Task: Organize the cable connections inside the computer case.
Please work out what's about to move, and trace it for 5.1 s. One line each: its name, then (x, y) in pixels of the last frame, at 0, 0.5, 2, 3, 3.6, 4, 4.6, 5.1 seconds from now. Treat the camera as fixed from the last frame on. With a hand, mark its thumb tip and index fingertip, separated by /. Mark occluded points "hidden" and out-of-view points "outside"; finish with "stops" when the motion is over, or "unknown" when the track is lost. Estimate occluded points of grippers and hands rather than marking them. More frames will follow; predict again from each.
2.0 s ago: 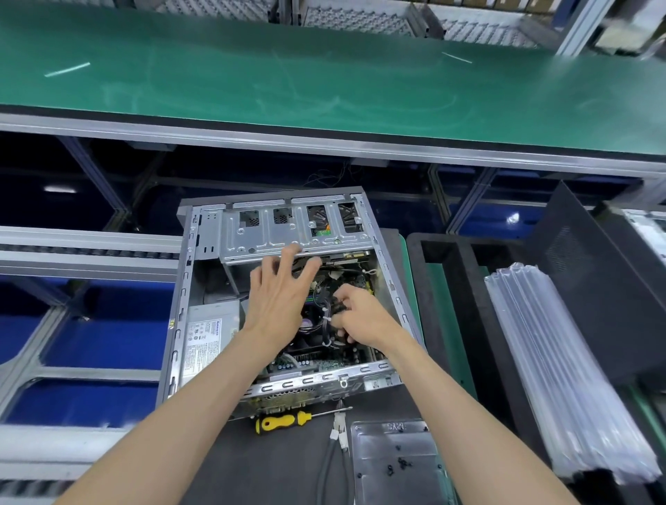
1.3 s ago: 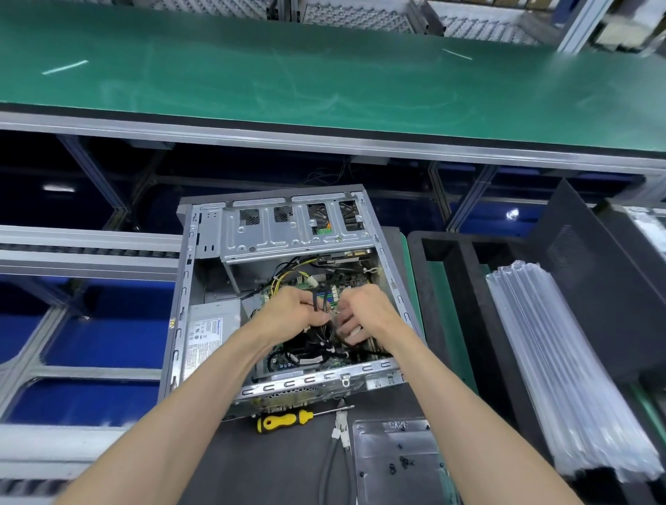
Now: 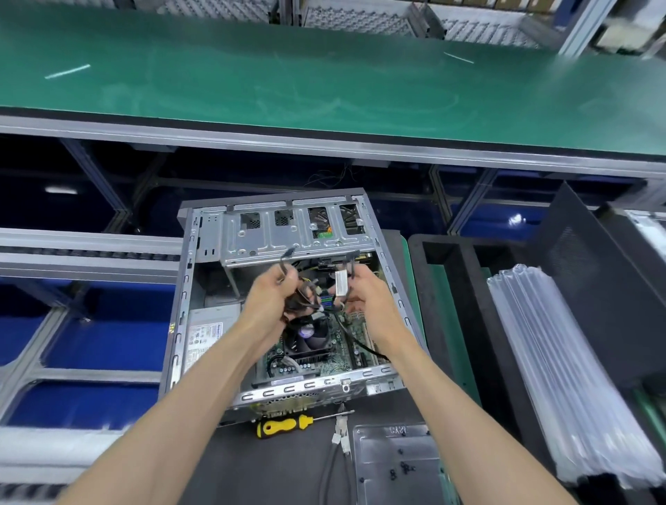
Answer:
black cable bundle with white tag: (325, 302) (334, 302) (341, 295) (345, 297) (354, 301) (353, 295) (350, 293) (346, 284)
left hand: (294, 271)/(298, 279) (305, 261)/(317, 275) (351, 269)/(354, 268) (347, 265)/(352, 263) (365, 266)/(370, 263) (364, 267)/(366, 261) (360, 268)/(359, 259) (344, 267)/(340, 244)
right hand: (347, 283)/(332, 279) (358, 273)/(348, 273) (351, 269)/(337, 283) (351, 266)/(337, 275) (360, 270)/(346, 288) (353, 276)/(352, 263) (369, 266)/(352, 274) (369, 261)/(352, 268)

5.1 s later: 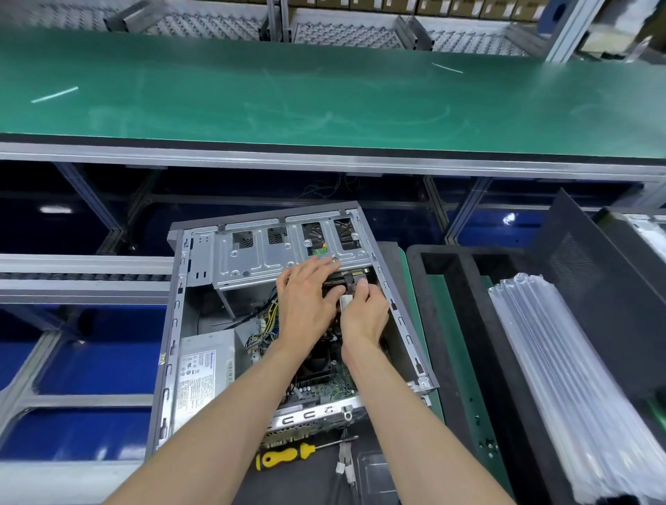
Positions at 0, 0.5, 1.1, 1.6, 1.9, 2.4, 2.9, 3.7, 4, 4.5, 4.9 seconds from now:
black cable bundle with white tag: (343, 302) (340, 298) (340, 294) (342, 321) (337, 331) (342, 338) (329, 337) (323, 334) stops
yellow and black power wires: (271, 312) (271, 312) (271, 312) (271, 312) (271, 312) (271, 312) (301, 292) (294, 291) (296, 290) stops
left hand: (341, 285)/(336, 261) (341, 286)/(338, 266) (334, 287)/(339, 265) (338, 299)/(342, 281) (339, 356)/(329, 322) (331, 339)/(306, 352) (300, 293)/(298, 289) (278, 304)/(286, 300) (280, 301)/(288, 295) (281, 299)/(287, 298) (280, 295)/(287, 302)
right hand: (366, 278)/(349, 286) (368, 274)/(352, 289) (365, 274)/(347, 289) (346, 302)/(337, 305) (346, 326)/(342, 319) (358, 331)/(372, 309) (357, 326)/(334, 306) (330, 306)/(322, 300) (328, 296)/(327, 310) (313, 290)/(315, 297) (329, 290)/(325, 292)

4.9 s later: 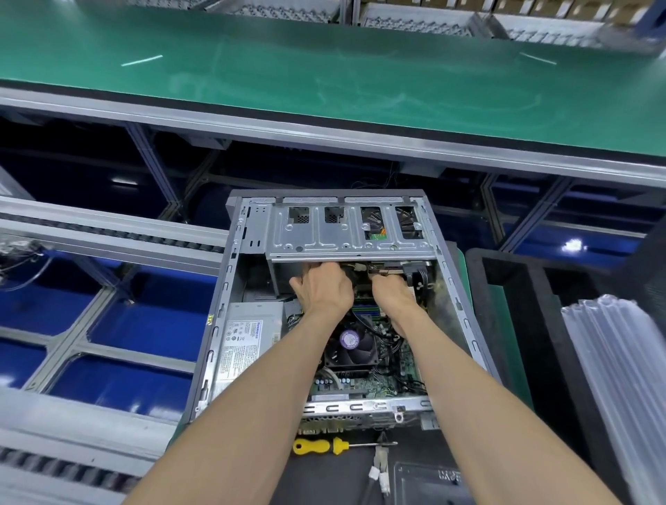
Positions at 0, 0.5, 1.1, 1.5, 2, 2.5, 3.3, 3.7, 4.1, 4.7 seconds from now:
yellow and black power wires: (355, 273) (355, 273) (354, 276) (347, 270) (343, 266) (345, 267) (348, 268) (347, 269) (348, 269) (356, 275)
left hand: (330, 277)/(337, 285) (328, 281)/(336, 285) (329, 282)/(339, 280) (318, 277)/(329, 280) (315, 280)/(323, 277) (317, 281)/(325, 280) (317, 280)/(327, 279) (317, 281)/(326, 278) (316, 281)/(326, 279) (343, 274)/(355, 268)
right hand: (381, 280)/(375, 283) (383, 282)/(388, 280) (367, 280)/(370, 283) (374, 285)/(378, 289) (378, 288)/(374, 290) (379, 291)/(379, 296) (379, 290)/(376, 297) (378, 288)/(375, 297) (378, 292)/(374, 299) (379, 291)/(382, 290)

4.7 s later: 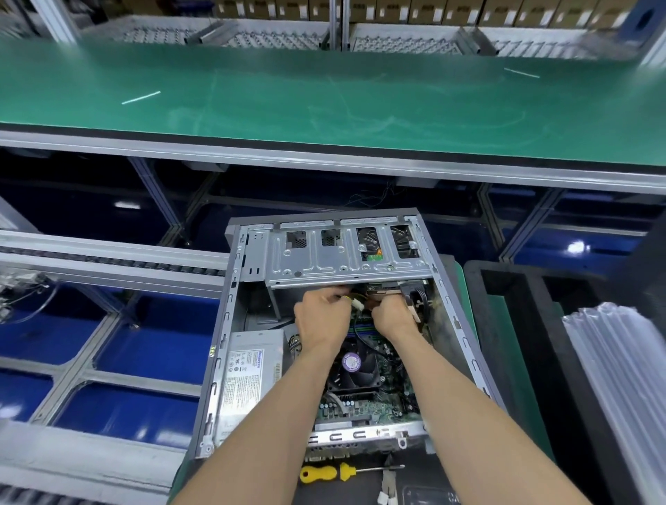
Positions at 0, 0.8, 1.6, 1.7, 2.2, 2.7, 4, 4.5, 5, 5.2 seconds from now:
yellow and black power wires: (355, 299) (354, 298) (347, 297) (347, 298) (348, 297) (348, 298) (346, 297) (348, 299) (358, 299) (333, 298)
left hand: (342, 297)/(353, 290) (346, 299)/(351, 292) (327, 300)/(323, 297) (335, 299)/(329, 295) (328, 302)/(330, 299) (328, 301)/(326, 292) (331, 304)/(328, 293) (334, 304)/(327, 296) (342, 304)/(362, 309) (369, 326)/(375, 325)
right hand: (379, 310)/(383, 309) (376, 300)/(372, 302) (348, 302)/(352, 304) (348, 303)/(351, 304) (363, 305)/(358, 307) (362, 305)/(351, 302) (362, 310)/(355, 312) (363, 309)/(357, 312) (376, 328)/(360, 314) (396, 334)/(382, 334)

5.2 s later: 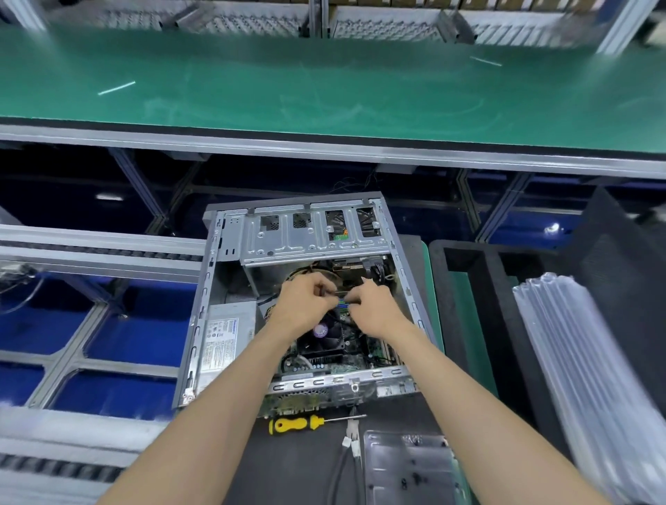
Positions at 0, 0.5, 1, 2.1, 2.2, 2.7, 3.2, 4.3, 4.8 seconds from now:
black cable bundle with white tag: (342, 307) (345, 331) (362, 316) (359, 308) (359, 309) (362, 311) (361, 325) stops
left hand: (333, 296)/(337, 294) (307, 344)/(331, 329) (360, 339)/(348, 301) (340, 308)/(345, 326) (346, 304)/(349, 326) (351, 304)/(342, 325) (351, 306)/(343, 328) stops
right hand: (358, 303)/(348, 304) (358, 315)/(366, 305) (365, 323)/(358, 302) (373, 308)/(373, 318) (377, 307)/(371, 312) (379, 308)/(365, 304) (367, 338)/(365, 324) (362, 448)/(364, 446) (362, 434)/(365, 431)

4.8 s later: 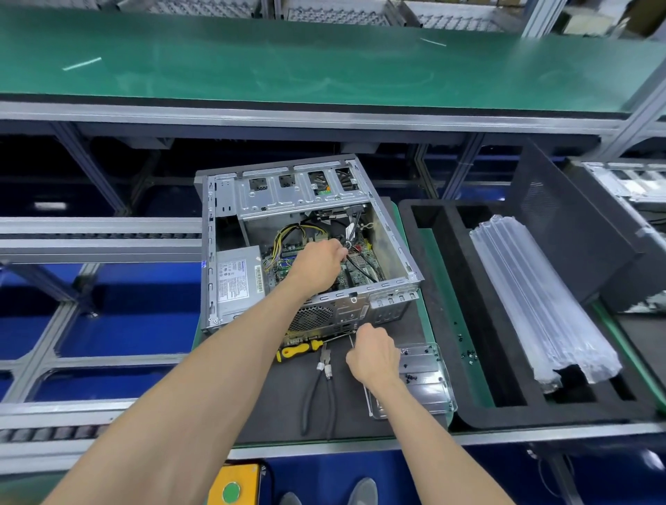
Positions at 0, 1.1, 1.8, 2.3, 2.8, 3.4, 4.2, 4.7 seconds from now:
white cable tie: (353, 343) (385, 274) (340, 248) (348, 243) (342, 246) (338, 246) (342, 241) (335, 236)
left hand: (338, 243)/(335, 259) (330, 244)/(336, 260) (335, 242)/(340, 245) (340, 244)/(336, 245) (337, 248)/(325, 270) (337, 243)/(335, 252) (332, 238)/(333, 238) (333, 241)/(334, 242)
right hand: (359, 348)/(361, 344) (397, 276)/(406, 286) (347, 258)/(340, 264) (366, 235)/(356, 232) (359, 249)/(356, 240) (349, 259)/(346, 262) (360, 228)/(352, 231) (341, 224)/(338, 228)

